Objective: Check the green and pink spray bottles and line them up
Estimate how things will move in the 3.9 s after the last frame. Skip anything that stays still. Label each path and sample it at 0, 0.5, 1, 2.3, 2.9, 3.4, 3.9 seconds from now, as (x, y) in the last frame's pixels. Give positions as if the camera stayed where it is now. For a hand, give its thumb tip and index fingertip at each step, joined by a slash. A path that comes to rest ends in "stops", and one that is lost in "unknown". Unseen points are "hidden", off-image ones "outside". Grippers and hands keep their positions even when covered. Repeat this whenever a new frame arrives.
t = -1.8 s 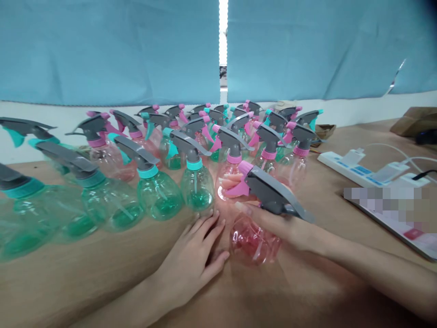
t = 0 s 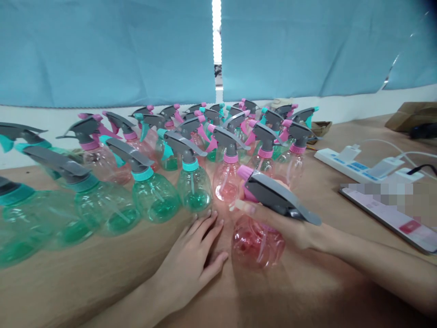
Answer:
right hand: (241, 209)/(255, 218) (235, 210)/(238, 210) (235, 209)/(239, 212) (237, 221)/(258, 230) (250, 218)/(260, 223) (251, 220)/(267, 228) (240, 213)/(237, 216)

